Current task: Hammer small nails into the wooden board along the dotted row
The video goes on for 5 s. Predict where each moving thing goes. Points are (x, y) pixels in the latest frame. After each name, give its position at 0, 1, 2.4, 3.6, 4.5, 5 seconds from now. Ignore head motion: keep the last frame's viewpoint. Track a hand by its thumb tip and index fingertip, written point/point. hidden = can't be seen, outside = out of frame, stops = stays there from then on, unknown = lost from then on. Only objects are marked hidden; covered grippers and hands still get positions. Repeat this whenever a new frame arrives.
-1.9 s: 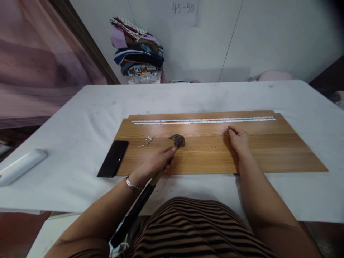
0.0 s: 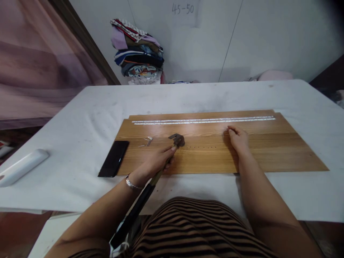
claw hammer with black grip: (153, 183) (153, 183) (153, 173) (222, 179) (215, 185) (212, 188)
left hand: (177, 146)/(178, 152) (177, 146)/(178, 152) (175, 132)/(176, 138) (172, 137)/(175, 144) (173, 137)/(174, 138) (175, 138)/(176, 139)
right hand: (229, 130)/(226, 127) (229, 130)/(226, 128) (227, 128)/(223, 126) (203, 159)/(202, 155) (195, 166)/(195, 155) (195, 166)/(196, 156)

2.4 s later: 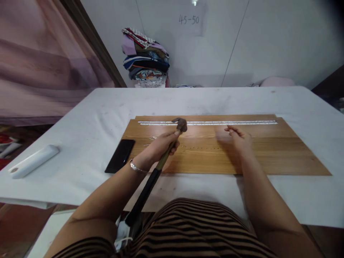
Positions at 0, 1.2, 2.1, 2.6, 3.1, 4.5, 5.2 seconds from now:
claw hammer with black grip: (159, 169) (225, 178) (217, 184) (215, 187) (213, 188) stops
left hand: (181, 131)/(181, 137) (177, 137)/(179, 144) (177, 137)/(178, 139) (179, 139)/(179, 139) (180, 139)/(180, 139) (180, 141)/(185, 141) (181, 141)/(185, 141)
right hand: (229, 130)/(226, 128) (207, 159)/(205, 155) (199, 165)/(198, 155) (199, 165)/(199, 156) (198, 165)/(199, 155) (197, 165)/(199, 161) (196, 164)/(199, 161)

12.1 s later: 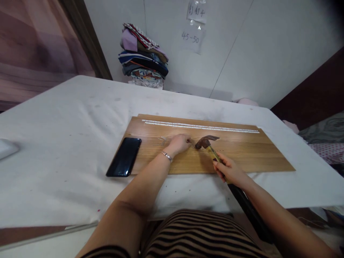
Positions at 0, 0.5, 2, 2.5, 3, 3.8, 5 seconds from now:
left hand: (189, 144)/(190, 144) (185, 138)/(186, 139) (157, 139)/(156, 141) (156, 140)/(155, 143) (159, 142)/(157, 145) (156, 143)/(156, 145) (156, 140)/(158, 142)

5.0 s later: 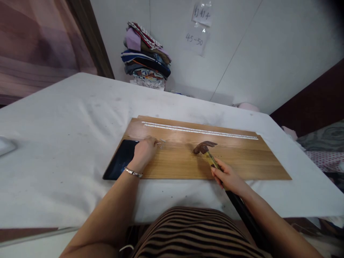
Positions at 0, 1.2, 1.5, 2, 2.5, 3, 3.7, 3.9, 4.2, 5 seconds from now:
claw hammer with black grip: (227, 191) (231, 191) (229, 192) (230, 191) (229, 191) (209, 151) (162, 179) (166, 181) stops
left hand: (155, 143)/(157, 145) (163, 145)/(163, 145) (166, 147)/(166, 149) (168, 149)/(167, 151) (169, 149)/(168, 152) (207, 124)/(203, 122) (190, 152)/(185, 157) (192, 155)/(188, 161) stops
right hand: (210, 168)/(209, 166) (213, 167)/(213, 166) (211, 169)/(209, 165) (213, 167)/(212, 166) (211, 168)/(209, 166) (202, 135)/(202, 121) (232, 145)/(228, 142) stops

